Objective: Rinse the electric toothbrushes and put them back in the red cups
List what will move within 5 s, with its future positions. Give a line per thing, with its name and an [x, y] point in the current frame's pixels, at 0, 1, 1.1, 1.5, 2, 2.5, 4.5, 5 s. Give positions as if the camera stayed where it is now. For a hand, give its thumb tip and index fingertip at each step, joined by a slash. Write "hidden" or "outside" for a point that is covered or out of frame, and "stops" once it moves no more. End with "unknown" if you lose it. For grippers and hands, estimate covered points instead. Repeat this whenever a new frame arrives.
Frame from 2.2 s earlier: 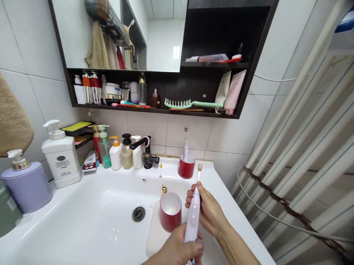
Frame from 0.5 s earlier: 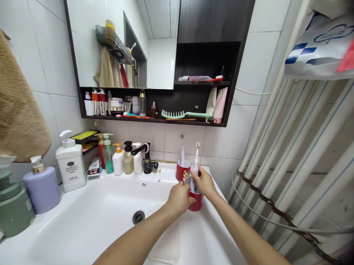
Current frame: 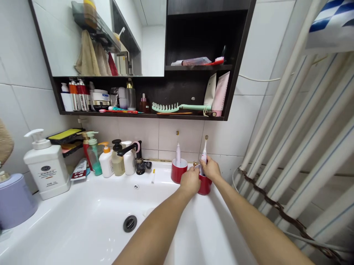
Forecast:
red cup with gold ornament: [179, 171] [167, 220] [165, 223] [162, 223] [166, 212] stops
pink and blue electric toothbrush: [178, 155] [159, 199] [156, 200] [157, 204] [145, 222] [136, 230] hidden hidden
white brush head with yellowish bristles: [178, 137] [157, 169] [153, 170] [153, 164] [127, 172] [125, 176] [161, 172] [156, 173]
left hand: [198, 180]/[199, 173] [160, 229]/[164, 228] [156, 217]/[158, 210] [159, 182]/[159, 178] [131, 180]/[136, 182] [129, 182]/[131, 186] [162, 180]/[161, 175] [155, 178]/[154, 176]
right hand: [200, 159]/[201, 158] [170, 214]/[170, 202] [170, 214]/[169, 202] [166, 210]/[170, 197] [142, 230]/[144, 238] [137, 231]/[135, 240] unknown

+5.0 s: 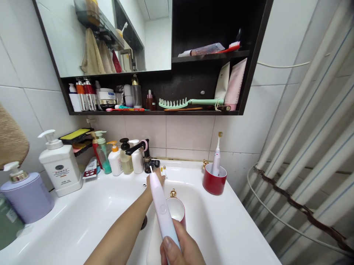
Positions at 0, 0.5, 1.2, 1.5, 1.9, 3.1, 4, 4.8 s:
red cup with gold ornament: [177, 213] [177, 213] [177, 213] [177, 213] [177, 213] [177, 213] [174, 220] [186, 182]
pink and blue electric toothbrush: hidden hidden [151, 230] [153, 230] [155, 228] [154, 229] [174, 189] [185, 162]
white brush head with yellow bristles: [161, 171] [154, 171] [136, 175] [138, 173] [143, 175] [142, 170] [179, 141] [187, 140]
left hand: [164, 177]/[163, 175] [156, 186]/[153, 187] [139, 179]/[137, 184] [139, 179]/[138, 183] [145, 182]/[142, 188] [142, 179]/[149, 184] [164, 211]/[166, 204] [183, 184]/[183, 179]

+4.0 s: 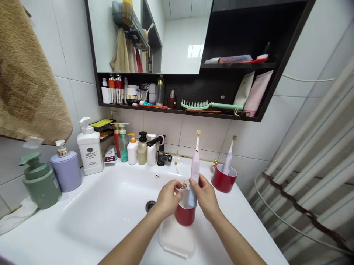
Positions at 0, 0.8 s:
red cup with gold ornament: [185, 208] [196, 179]
pink and blue electric toothbrush: [194, 179] [200, 159]
left hand: [184, 196]/[185, 191] [198, 178]/[197, 174]
right hand: [190, 180]/[189, 176] [198, 162]/[197, 163]

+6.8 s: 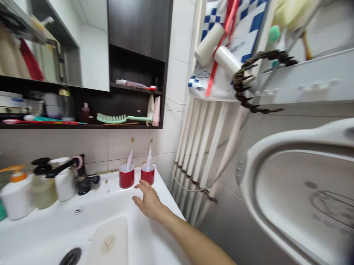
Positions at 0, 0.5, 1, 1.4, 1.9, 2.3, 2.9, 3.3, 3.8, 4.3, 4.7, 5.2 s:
red cup with gold ornament: [148, 174] [148, 174] [148, 174] [148, 174] [148, 174] [148, 174] [146, 177] [140, 189] [107, 244] [108, 241] stops
Hello Kitty electric toothbrush: [149, 162] [149, 162] [149, 162] [149, 162] [149, 162] [149, 162] [149, 162] [142, 172] [110, 218] [95, 202] outside outside
white brush head with beige bristles: [150, 145] [150, 145] [150, 145] [150, 145] [150, 145] [150, 145] [150, 145] [145, 149] [112, 180] [82, 157] [86, 193] [64, 217]
right hand: [135, 199]/[135, 188] [170, 249]/[167, 228] [145, 204]/[152, 176] [121, 193]/[135, 163] [133, 164]/[128, 188] [135, 175]/[137, 186] [145, 175]/[148, 176] [140, 189]/[143, 190] [107, 245]/[109, 245] [104, 221]/[106, 207] [91, 263]/[94, 242] outside

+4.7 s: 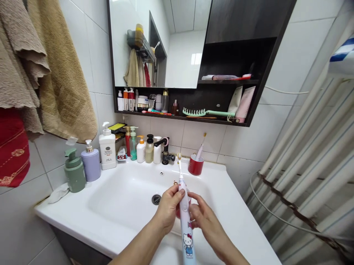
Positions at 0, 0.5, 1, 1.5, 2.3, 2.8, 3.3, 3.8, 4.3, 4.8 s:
Hello Kitty electric toothbrush: [186, 221] [184, 213] [183, 213] [183, 215] [208, 195] [204, 198] [200, 202] [195, 206] [194, 212] [192, 213]
white brush head with beige bristles: [180, 162] [169, 171] [167, 170] [166, 170] [181, 165] [177, 165] stops
left hand: [185, 189]/[186, 190] [177, 182]/[178, 184] [174, 180]/[175, 182] [174, 179]/[174, 181] [182, 170]/[181, 170] [180, 166]/[180, 166] [183, 167]/[182, 166] [185, 171]/[183, 172] [184, 177]/[181, 177] [182, 176]/[180, 177]
right hand: [188, 205]/[185, 195] [183, 225]/[181, 211] [180, 220]/[177, 210] [182, 217]/[176, 216] [205, 200]/[203, 196] unknown

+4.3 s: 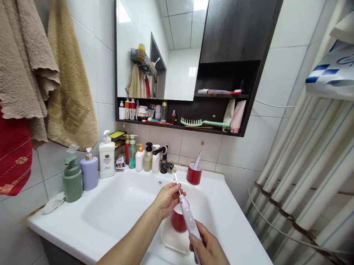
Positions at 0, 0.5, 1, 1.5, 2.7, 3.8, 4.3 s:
red cup with gold ornament: [178, 218] [178, 218] [178, 218] [178, 218] [183, 218] [212, 182] [214, 180]
red cup with gold ornament: [194, 174] [194, 174] [194, 174] [194, 174] [194, 174] [199, 171] [193, 202]
Hello Kitty electric toothbrush: [191, 223] [189, 223] [190, 223] [191, 222] [183, 197] [214, 166] [215, 167]
pink and blue electric toothbrush: [197, 161] [197, 161] [197, 161] [197, 161] [197, 161] [199, 159] [194, 186]
white brush head with yellowish bristles: [176, 176] [174, 177] [175, 175] [178, 177] [187, 170] [216, 150] [217, 150]
white brush head with yellow bristles: [201, 146] [201, 146] [201, 146] [201, 146] [201, 146] [203, 146] [199, 163]
left hand: [181, 186]/[179, 187] [179, 185]/[178, 186] [182, 188]/[180, 188] [184, 188]/[186, 192] [180, 218]/[184, 215] [202, 176]/[204, 170] [191, 203]/[194, 201]
right hand: [190, 232]/[186, 219] [188, 232]/[183, 220] [187, 230]/[185, 219] [188, 228]/[186, 214] [181, 192]/[181, 197] [212, 169]/[212, 170] [195, 180]/[196, 177]

